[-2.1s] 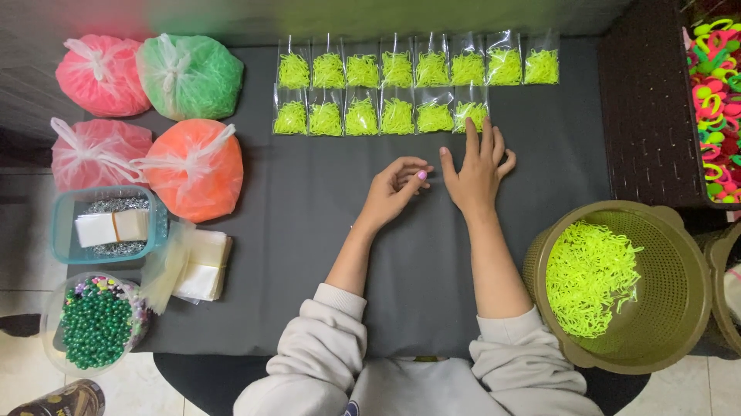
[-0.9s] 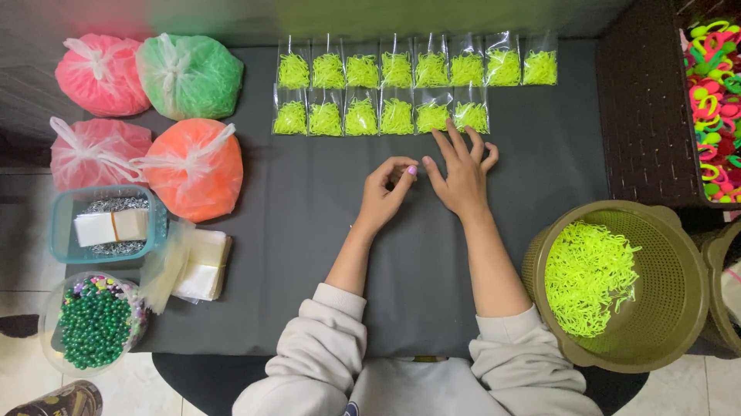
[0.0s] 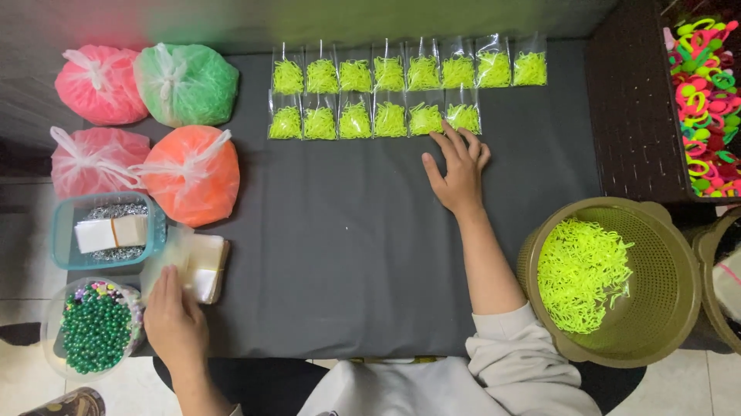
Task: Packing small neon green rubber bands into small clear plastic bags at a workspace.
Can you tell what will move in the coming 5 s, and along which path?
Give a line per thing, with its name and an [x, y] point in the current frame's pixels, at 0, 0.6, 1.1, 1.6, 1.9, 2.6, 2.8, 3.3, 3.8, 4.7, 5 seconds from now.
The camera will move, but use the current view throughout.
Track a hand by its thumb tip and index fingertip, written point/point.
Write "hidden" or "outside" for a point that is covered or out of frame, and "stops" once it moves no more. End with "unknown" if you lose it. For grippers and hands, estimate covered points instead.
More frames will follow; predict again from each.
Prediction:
small clear plastic bag: hidden hidden [312, 172] [156, 264] [189, 248] [412, 156] [416, 155] [426, 152] [423, 160] [421, 164] [417, 156]
small clear plastic bag: hidden hidden hidden hidden hidden [266, 252] [266, 252] [255, 261] [157, 254] stops
left hand: [182, 290]/[172, 267] [152, 276]/[148, 292] [296, 190]/[290, 183] [130, 281]/[122, 271] [177, 256]/[175, 248] [402, 166]/[404, 159] [408, 187]/[398, 154] [275, 264]/[284, 256] [185, 248]/[186, 239] [412, 168]/[399, 155] [407, 159]/[402, 153]
right hand: [426, 154]/[430, 134] [428, 155]/[430, 140] [428, 153]/[432, 143] [429, 152]/[431, 145] [431, 154]/[433, 144] [428, 160]/[433, 141] [433, 152]/[434, 152] [434, 152]/[431, 155] [450, 149]/[438, 162] [436, 151]/[437, 168] [435, 152]/[438, 149]

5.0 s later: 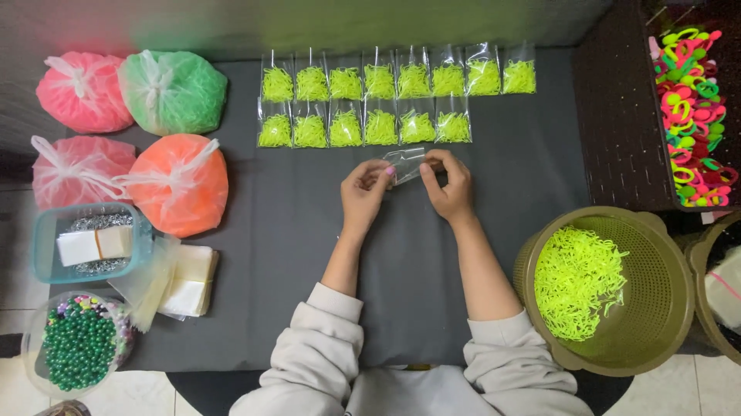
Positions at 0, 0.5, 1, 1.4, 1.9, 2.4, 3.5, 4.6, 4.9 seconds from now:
left hand: [394, 169]/[389, 163] [393, 168]/[390, 163] [395, 169]/[390, 162] [398, 172]/[393, 164] [399, 174]/[394, 166] [411, 187]/[407, 156] [408, 180]/[396, 158] [408, 177]/[404, 159] [404, 176]/[402, 164]
right hand: [422, 162]/[425, 159] [411, 169]/[426, 155] [408, 172]/[426, 159] [409, 171]/[427, 162] [410, 169]/[415, 170] [414, 168]/[406, 179] [413, 168]/[398, 171] [415, 176]/[399, 166] [420, 172]/[401, 168]

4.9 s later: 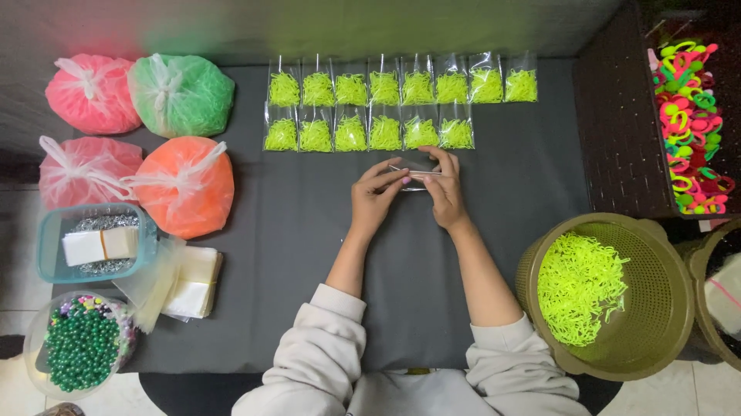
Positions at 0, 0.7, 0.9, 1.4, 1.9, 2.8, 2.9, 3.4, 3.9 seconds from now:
small clear plastic bag: [417, 177] [408, 167] [407, 165] [405, 166] [407, 166] [410, 174] [414, 178] [419, 181] [421, 183]
bunch of neon green rubber bands: hidden hidden hidden hidden [603, 283] [452, 175] [446, 179] [441, 181] [428, 185]
left hand: [409, 180]/[407, 168] [395, 168]/[392, 160] [391, 169]/[392, 160] [389, 167]/[389, 158] [390, 168]/[391, 159] [406, 176]/[402, 162] [411, 181]/[407, 167] [414, 183]/[410, 169] [427, 205]/[413, 154]
right hand: [425, 176]/[406, 172] [433, 207]/[435, 188] [525, 254]/[525, 246] [561, 320]/[573, 305] [594, 288]/[609, 283] [448, 178]/[454, 171] [443, 181]/[449, 173] [443, 184]/[446, 179] [446, 191]/[435, 180]

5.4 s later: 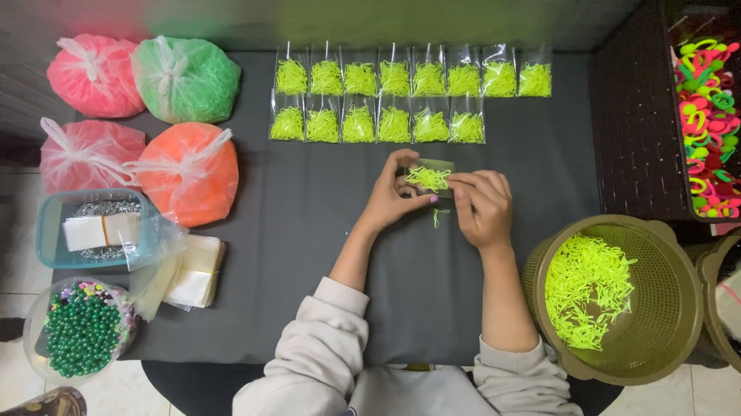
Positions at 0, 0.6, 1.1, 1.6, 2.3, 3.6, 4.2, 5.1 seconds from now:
small clear plastic bag: [426, 178] [428, 185] [427, 180] [392, 156] [393, 155] [430, 178] [435, 182] [434, 183]
bunch of neon green rubber bands: [427, 179] [420, 182] [421, 180] [389, 160] [393, 158] [426, 180] stops
left hand: [434, 199]/[415, 155] [440, 205]/[423, 147] [437, 196]/[427, 152] [411, 168]/[379, 133] [404, 167]/[390, 135] [437, 201]/[428, 155] [435, 203]/[437, 161] [437, 204]/[437, 160]
right hand: [457, 187]/[446, 186] [439, 200]/[425, 186] [455, 198]/[434, 177] [439, 215]/[438, 209] [466, 176]/[464, 177] [461, 178]/[451, 174] [442, 196]/[425, 193] [459, 195]/[433, 180]

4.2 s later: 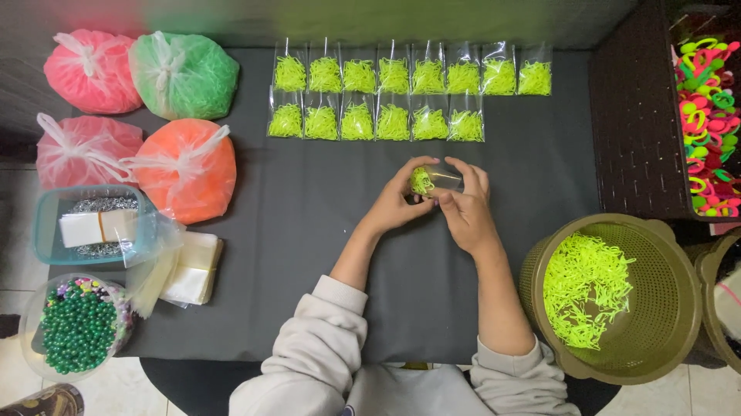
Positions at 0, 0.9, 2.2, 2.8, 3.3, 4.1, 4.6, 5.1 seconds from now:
small clear plastic bag: [435, 181] [434, 182] [411, 162] [415, 163] [416, 162] [419, 165] [427, 179] [430, 183]
bunch of neon green rubber bands: [421, 181] [423, 182] [405, 167] [408, 168] [409, 168] [412, 170] [417, 177] [418, 180]
bunch of neon green rubber bands: hidden hidden hidden hidden [618, 282] [463, 169] [448, 186] [439, 190]
left hand: [435, 202]/[438, 161] [437, 204]/[438, 159] [427, 183]/[403, 140] [426, 183]/[408, 143] [427, 183]/[410, 143] [435, 190]/[417, 143] [436, 203]/[429, 156] [438, 205]/[435, 163]
right hand: [443, 195]/[425, 192] [459, 194]/[434, 179] [503, 234]/[514, 221] [560, 314]/[595, 276] [630, 296]/[624, 278] [460, 172]/[466, 163] [457, 188]/[448, 178] [451, 198]/[439, 182]

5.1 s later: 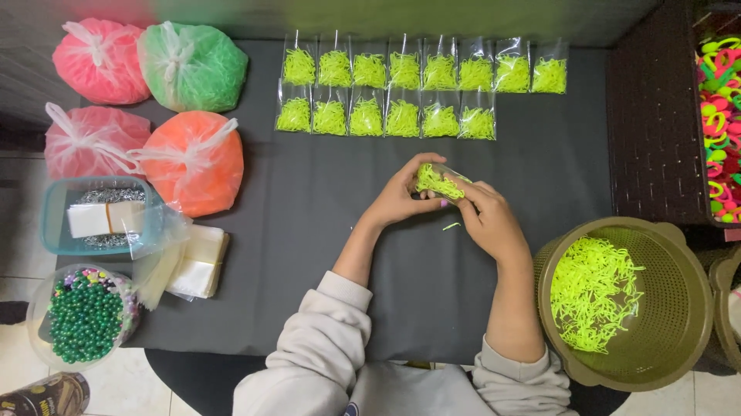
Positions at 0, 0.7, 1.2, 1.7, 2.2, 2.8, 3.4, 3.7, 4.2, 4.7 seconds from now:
small clear plastic bag: [440, 181] [439, 181] [439, 180] [439, 180] [439, 178] [408, 148] [447, 181] [449, 184] [453, 191] [453, 183]
bunch of neon green rubber bands: [449, 188] [445, 185] [445, 184] [445, 184] [447, 181] [407, 146] [449, 180] [450, 183] [452, 191] [452, 183]
left hand: [447, 204]/[445, 161] [447, 205]/[445, 160] [446, 205]/[443, 159] [446, 204]/[443, 159] [447, 203]/[441, 154] [424, 168]/[401, 132] [454, 209]/[447, 150] [454, 212]/[449, 155] [452, 217]/[456, 164] [452, 205]/[448, 151]
right hand: [461, 197]/[449, 180] [460, 192]/[438, 182] [460, 186]/[450, 176] [462, 186]/[449, 184] [483, 188]/[465, 185] [449, 232]/[448, 217] [471, 180]/[474, 181] [490, 179]/[465, 177] [491, 187]/[459, 179] [489, 185]/[464, 192]

